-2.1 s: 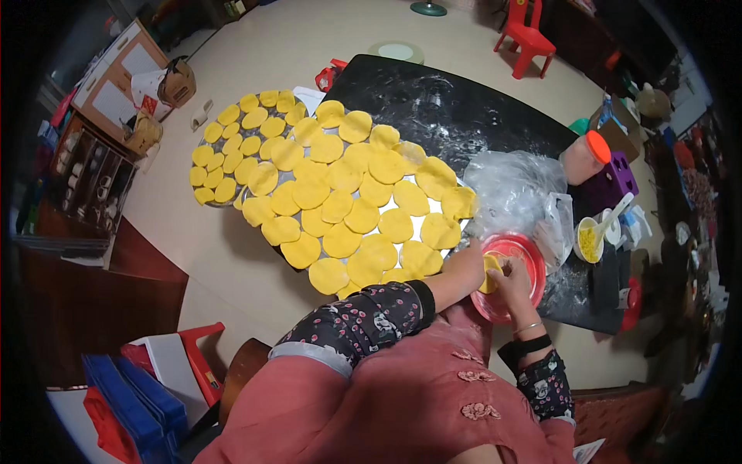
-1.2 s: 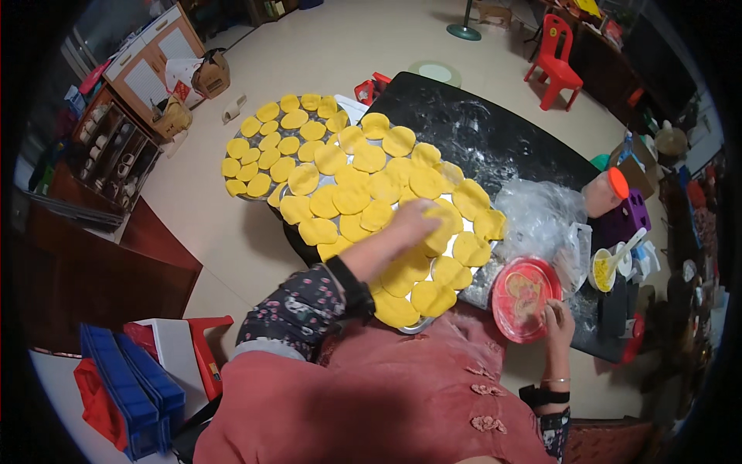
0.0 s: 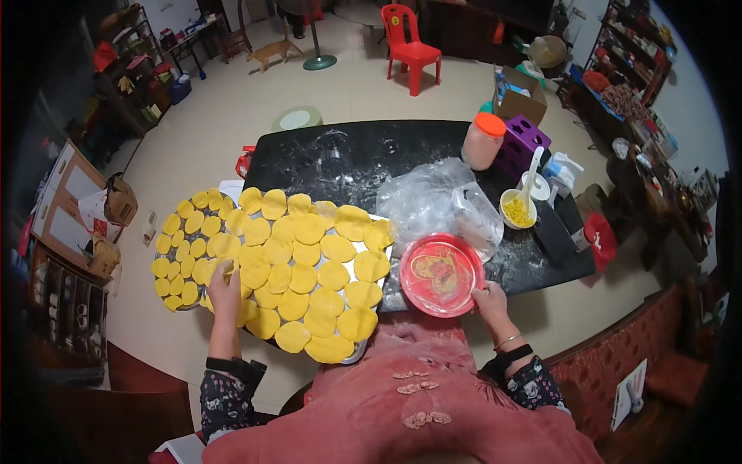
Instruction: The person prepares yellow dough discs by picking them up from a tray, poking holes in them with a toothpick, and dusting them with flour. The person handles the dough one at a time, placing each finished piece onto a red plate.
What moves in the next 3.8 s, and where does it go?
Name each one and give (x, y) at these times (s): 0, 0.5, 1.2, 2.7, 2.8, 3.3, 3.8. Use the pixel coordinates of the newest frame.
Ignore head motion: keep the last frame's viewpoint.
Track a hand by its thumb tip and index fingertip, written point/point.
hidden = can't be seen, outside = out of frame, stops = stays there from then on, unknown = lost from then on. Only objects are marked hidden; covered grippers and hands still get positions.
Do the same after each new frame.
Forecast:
red plate: (442, 275) (419, 205) stops
rectangular tray of dough discs: (301, 269) (301, 269) (301, 269) (284, 230) (287, 215) (309, 162) (309, 156)
left hand: (236, 272)/(230, 262) (233, 326)/(225, 318) (261, 343)/(259, 338) (217, 276)/(245, 269) (221, 257)/(249, 251) (256, 187)/(278, 183) (190, 314)/(192, 310)
right hand: (475, 290)/(476, 288) (446, 235)/(443, 239) (496, 284)/(494, 278) (359, 247)/(350, 241) (362, 233)/(353, 227) (397, 271)/(393, 267) (413, 279)/(409, 278)

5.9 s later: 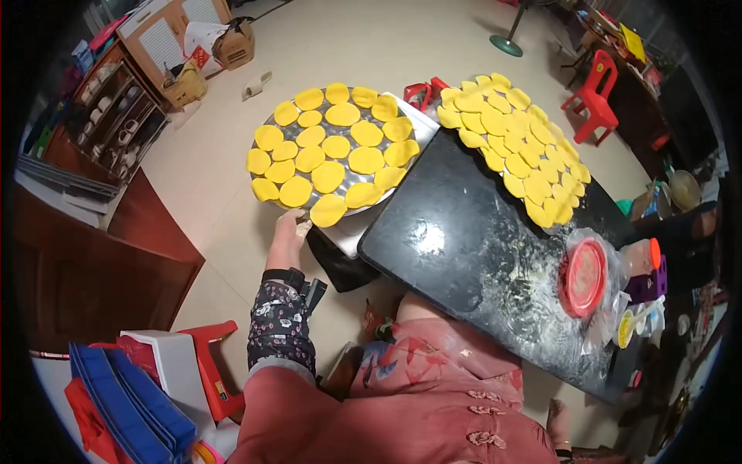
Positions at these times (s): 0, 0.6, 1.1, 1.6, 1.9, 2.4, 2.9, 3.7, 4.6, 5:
round metal tray of dough discs: (333, 151) (333, 151) (329, 149) (304, 155) (286, 185) (350, 258) (387, 282) (431, 290) stops
left hand: (299, 209)/(301, 207) (289, 203)/(292, 199) (280, 198)/(279, 192) (255, 211)/(252, 205) (231, 263)/(230, 250) (263, 336)/(263, 320) (301, 358)/(304, 334) (345, 382)/(342, 373) (353, 354)/(356, 354) (361, 362)/(363, 366)
right hand: (551, 405)/(552, 402) (545, 403)/(545, 398) (541, 402)/(542, 399) (536, 397)/(537, 394) (529, 387)/(530, 384) (546, 363)/(543, 357) (512, 316)/(502, 317) (556, 347)/(552, 343) (574, 344)/(578, 341) (571, 357)/(573, 353)

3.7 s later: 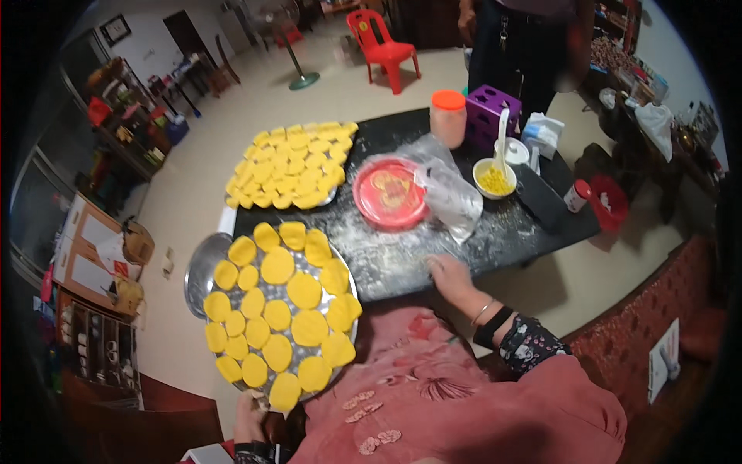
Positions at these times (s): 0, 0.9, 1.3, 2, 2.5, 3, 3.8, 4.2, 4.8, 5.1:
wooden toothpick: hidden hidden hidden hidden hidden hidden (390, 330) (385, 327) (359, 329) (354, 328)
left hand: (262, 403)/(259, 399) (274, 386)/(278, 385) (274, 387)/(282, 390) (245, 356)/(246, 357) (247, 344)/(247, 341) (249, 344)/(247, 340) (256, 347)/(259, 346) (262, 376)/(264, 376) (272, 377)/(272, 374) (276, 373)/(277, 371)
right hand: (431, 265)/(430, 265) (463, 243)/(466, 237) (449, 259)/(453, 254) (387, 284)/(378, 279) (294, 323)/(288, 320) (294, 325)/(293, 321) (396, 329)/(397, 331) (395, 325)/(395, 324) (364, 330)/(369, 332) (360, 328)/(366, 329)

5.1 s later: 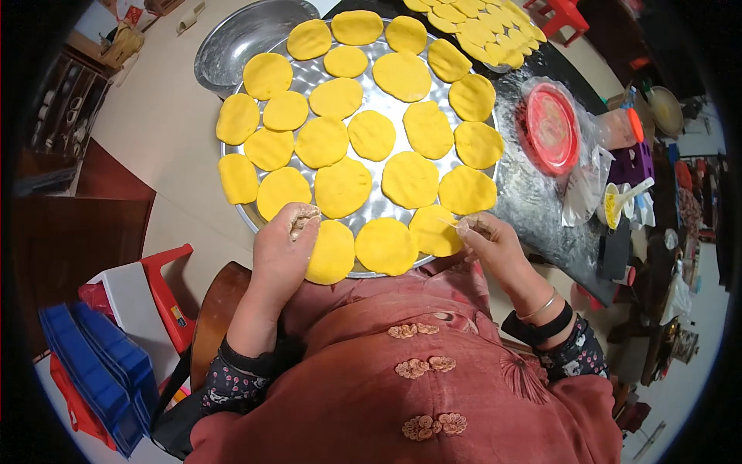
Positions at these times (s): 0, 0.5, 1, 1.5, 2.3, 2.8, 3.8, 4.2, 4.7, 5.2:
yellow dough disc: (328, 252) (328, 252) (328, 252) (328, 252) (324, 248) (328, 248) (394, 240) (451, 250) (459, 253) (460, 252)
wooden toothpick: (449, 223) (442, 216) (465, 218) (463, 224) (489, 226) (488, 227) (470, 233) (489, 237) stops
left hand: (314, 221)/(312, 215) (332, 216)/(329, 209) (302, 222)/(286, 228) (312, 235)/(291, 235) (318, 229)/(300, 220) (333, 232)/(328, 226) (382, 222)/(384, 200) (443, 233)/(442, 212) (453, 240)/(451, 219) (456, 241)/(455, 222)
right hand: (461, 230)/(459, 232) (455, 223)/(452, 229) (474, 227)/(476, 225) (474, 235)/(469, 235) (499, 240)/(492, 239) (499, 241)/(491, 240) (496, 242)/(499, 228) (511, 261)/(519, 239) (513, 261)/(519, 238) (514, 249)/(509, 235)

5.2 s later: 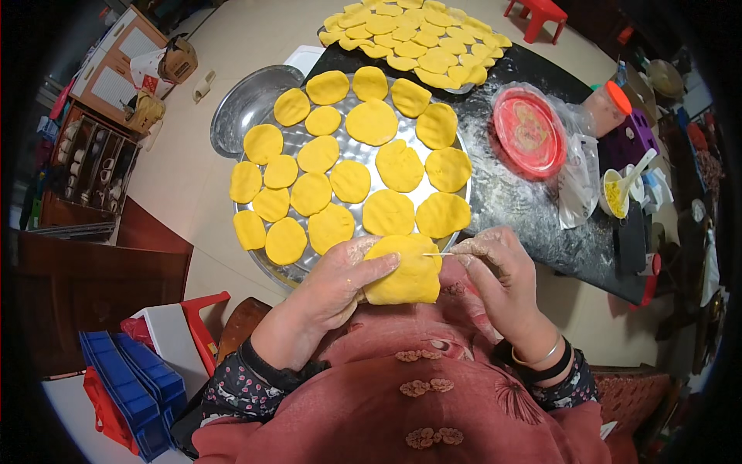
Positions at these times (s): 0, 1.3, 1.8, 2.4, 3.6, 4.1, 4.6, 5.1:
yellow dough disc: (401, 269) (402, 268) (408, 266) (436, 269) (397, 268) (416, 257) (429, 242) (421, 237)
wooden toothpick: (437, 254) (441, 256) (468, 231) (469, 232) hidden hidden hidden hidden
left hand: (397, 260)/(410, 245) (400, 253)/(411, 240) (411, 250)/(421, 239) (442, 256)/(449, 239) (391, 250)/(391, 232) (412, 238)/(413, 221) (414, 224)/(426, 209) (398, 222)/(411, 195)
right hand: (471, 261)/(462, 248) (475, 265)/(466, 250) (486, 266)/(476, 242) (469, 268)/(472, 253) (622, 206)/(624, 203) (606, 217)/(609, 204) (478, 264)/(467, 253) (469, 250)/(458, 243)

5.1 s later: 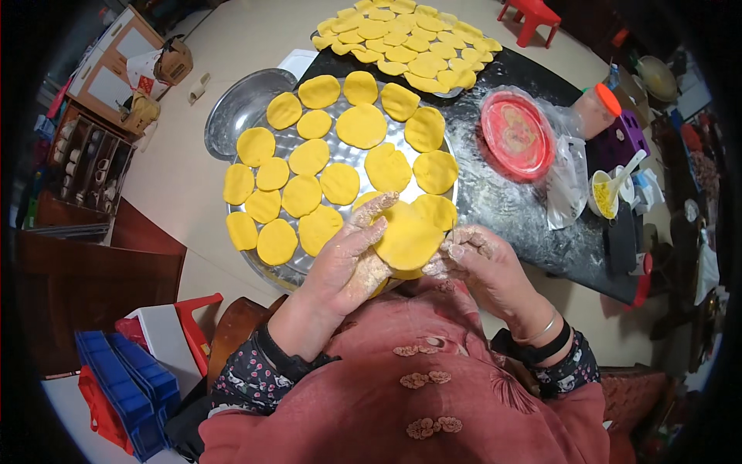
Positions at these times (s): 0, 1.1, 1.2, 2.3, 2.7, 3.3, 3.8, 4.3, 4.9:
wooden toothpick: hidden (455, 226) (455, 227) (443, 254) (449, 252) (444, 255) (449, 255) (445, 255) (452, 250)
right hand: (454, 249)/(443, 243) (466, 247)/(462, 230) (469, 249)/(464, 231) (473, 271)/(467, 251) (475, 270)/(472, 250) (472, 273)/(466, 252) (480, 269)/(471, 251) (476, 268)/(468, 250) (478, 267)/(474, 247)

